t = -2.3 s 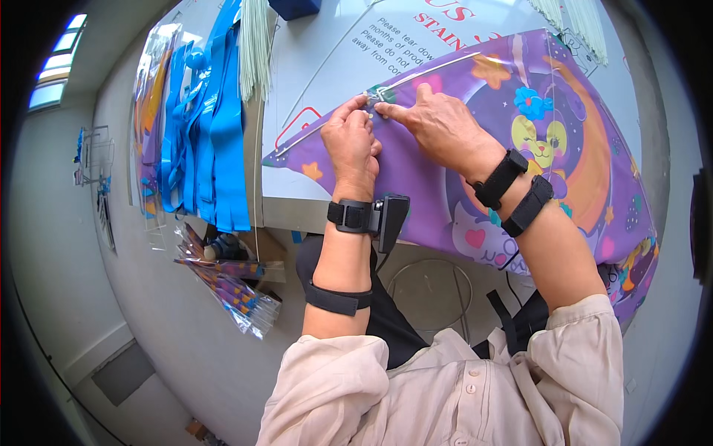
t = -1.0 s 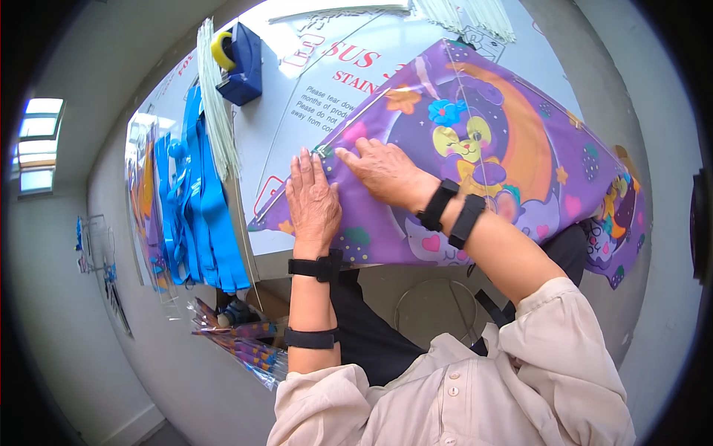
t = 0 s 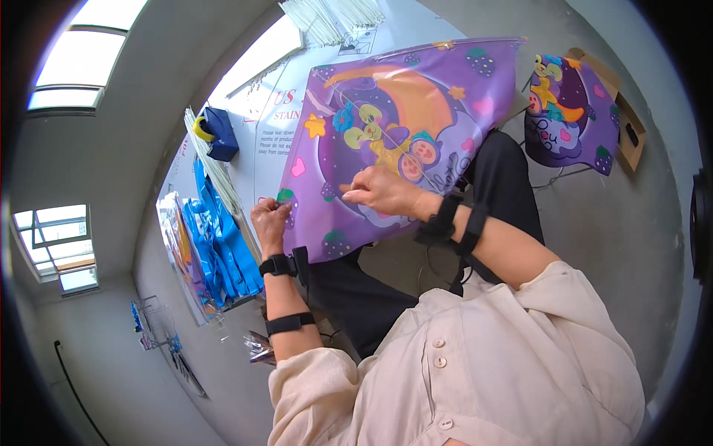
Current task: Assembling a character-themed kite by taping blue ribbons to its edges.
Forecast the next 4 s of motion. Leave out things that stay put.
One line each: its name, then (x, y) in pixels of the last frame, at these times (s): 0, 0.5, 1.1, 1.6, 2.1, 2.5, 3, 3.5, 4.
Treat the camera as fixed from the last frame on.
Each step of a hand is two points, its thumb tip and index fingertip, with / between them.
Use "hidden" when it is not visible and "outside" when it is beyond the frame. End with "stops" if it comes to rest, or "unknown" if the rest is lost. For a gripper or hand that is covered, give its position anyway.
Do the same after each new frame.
purple cartoon rabbit kite: (388, 147) (390, 167) (399, 167) (371, 274) (344, 185) (369, 189) (381, 195) (388, 191) (399, 182)
left hand: (287, 204)/(283, 212) (328, 233)/(330, 237) (328, 244)/(329, 238) (294, 245)/(258, 215) (182, 224)/(183, 223) (238, 182)/(237, 189) (241, 182)/(238, 188) (243, 182)/(239, 186) (253, 183)/(241, 181)
right hand: (344, 196)/(360, 194) (302, 227)/(317, 224) (368, 183)/(368, 185) (494, 198)/(483, 208) (520, 36)/(517, 39) (485, 48)/(487, 52) (492, 35)/(500, 33) (480, 35)/(479, 27) (468, 53)/(453, 24)

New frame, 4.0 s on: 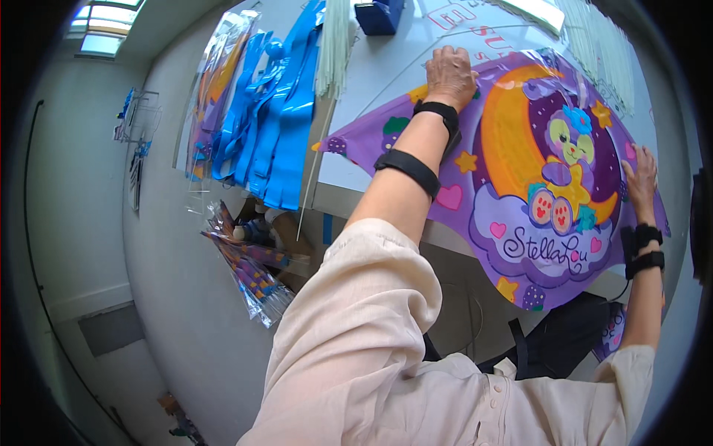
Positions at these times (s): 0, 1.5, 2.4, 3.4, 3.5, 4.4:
blue ribbon: hidden (291, 153) (372, 357) (410, 376) (413, 373) (375, 357)
blue ribbon: hidden (291, 153) (374, 362) (426, 391) (427, 388) (457, 350)
left hand: (474, 73)/(464, 61) (288, 172)/(286, 171) (355, 360)/(372, 352) (396, 359)/(402, 365) (408, 361)/(410, 363) (261, 296)/(274, 312)
right hand: (629, 161)/(638, 144) (305, 145)/(284, 153) (375, 367)/(369, 364) (433, 365)/(426, 358) (439, 354)/(433, 345) (583, 288)/(581, 306)

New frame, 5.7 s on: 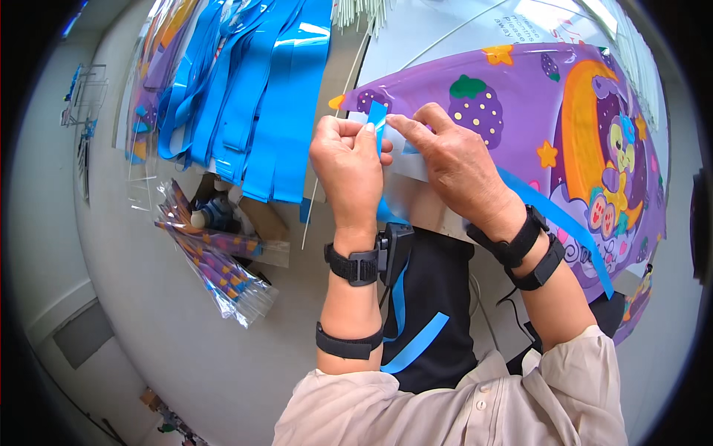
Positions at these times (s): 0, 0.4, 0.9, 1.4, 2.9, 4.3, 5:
blue ribbon: (399, 295) (395, 290) (392, 288) (396, 281) (401, 247) (395, 257) (350, 182)
blue ribbon: (546, 206) (536, 200) (536, 198) (537, 202) (530, 212) (545, 211) (535, 213)
left hand: (372, 122)/(364, 128) (366, 126)/(364, 133) (365, 124)/(362, 132) (366, 127)/(359, 132) outside (346, 342)/(339, 331) outside
right hand: (426, 146)/(398, 118) (413, 150)/(388, 123) (412, 151)/(390, 123) (406, 153)/(387, 123) (380, 158)/(390, 147) (392, 141)/(391, 121) (385, 151)/(375, 122)

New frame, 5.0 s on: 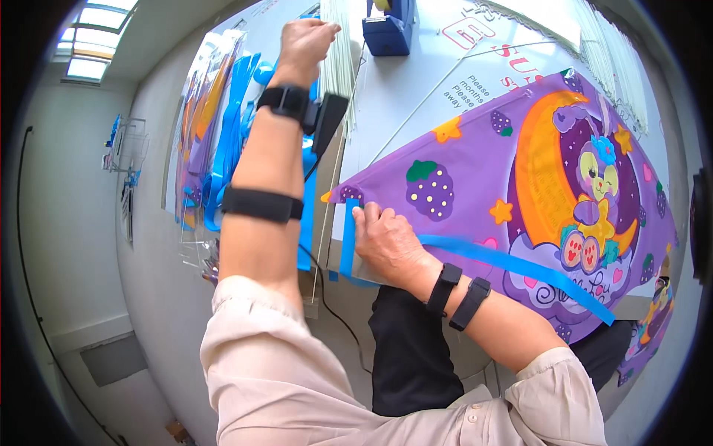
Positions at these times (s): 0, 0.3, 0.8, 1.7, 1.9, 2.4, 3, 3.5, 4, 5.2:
blue ribbon: (348, 251) (353, 244) (352, 243) (352, 245) (350, 245) (356, 245) (355, 248) (355, 237) (356, 237) (356, 245)
piece of clear tape: hidden hidden hidden hidden hidden (380, 24) (328, 151) (355, 189) (361, 194) (360, 195)
piece of clear tape: hidden hidden (380, 21) hidden hidden hidden (314, 140) (335, 169) (340, 167) (315, 173)
left hand: (332, 32)/(330, 32) (381, 7)/(377, 12) (375, 17)/(373, 21) (361, 20)/(352, 18) (376, 10)/(366, 4) (375, 25)/(369, 24) (340, 150)/(320, 127) (358, 185)/(337, 166) (361, 185)/(341, 165) (343, 186)/(317, 174)
right hand: (373, 226)/(364, 204) (376, 226)/(374, 207) (367, 227)/(373, 211) (368, 222)/(377, 219) (369, 224)/(376, 218) (368, 223)/(378, 219) (379, 223)/(376, 207) stops

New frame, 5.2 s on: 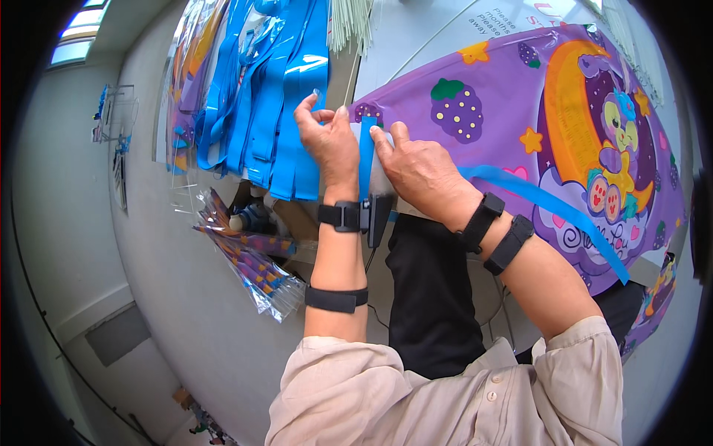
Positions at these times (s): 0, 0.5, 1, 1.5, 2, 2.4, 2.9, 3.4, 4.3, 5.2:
purple cartoon rabbit kite: (599, 165) (599, 165) (599, 165) (599, 165) (599, 165) (610, 170) (595, 168) (600, 225) (633, 252) (633, 252)
blue ribbon: (540, 197) (568, 227) (631, 309) (613, 373) (625, 367) (606, 401) (633, 365) (626, 340) (621, 325) (618, 329)
left hand: (349, 109)/(318, 96) (371, 175)/(349, 136) (628, 313)/(635, 242) (639, 360)/(655, 318) (636, 352)/(653, 321) (660, 200)/(675, 166) (654, 166)/(661, 139) (641, 198)/(643, 156) (645, 259)/(656, 235) (650, 240)/(665, 212)
right hand: (398, 159)/(384, 126) (431, 150)/(423, 124) (606, 308)/(628, 282) (634, 355)/(635, 350) (636, 365)/(630, 365) (626, 428)/(628, 423) (650, 325)/(644, 328) (655, 302)/(650, 289) (645, 275)/(642, 277) (652, 272)/(650, 276)

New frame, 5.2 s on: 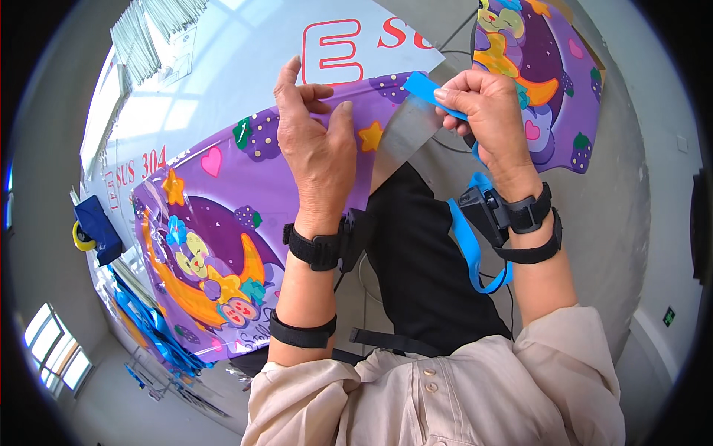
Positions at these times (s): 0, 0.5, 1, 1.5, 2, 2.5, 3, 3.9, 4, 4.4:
purple cartoon rabbit kite: (223, 284) (223, 284) (223, 284) (223, 284) (223, 284) (223, 284) (223, 284) (223, 284) (223, 284) (212, 308)
blue ribbon: (466, 229) (468, 241) (467, 242) (468, 238) (470, 240) stops
piece of clear tape: hidden hidden hidden hidden (373, 97) (390, 103) hidden hidden hidden hidden
left hand: (344, 106)/(301, 62) (376, 95)/(312, 29) (381, 103)/(322, 30) (382, 101)/(322, 28) (342, 107)/(360, 93) (377, 99)/(380, 94) (390, 97)/(391, 93) (364, 99)/(354, 71) (366, 97)/(357, 69) (319, 178)/(303, 164)
right hand: (437, 91)/(439, 100) (416, 107)/(420, 118) (413, 109)/(422, 121) (429, 129)/(409, 107) (437, 131)/(406, 111) (427, 128)/(405, 113) (423, 127)/(406, 115) (433, 130)/(408, 112) (426, 132)/(407, 106) (398, 117)/(394, 87)

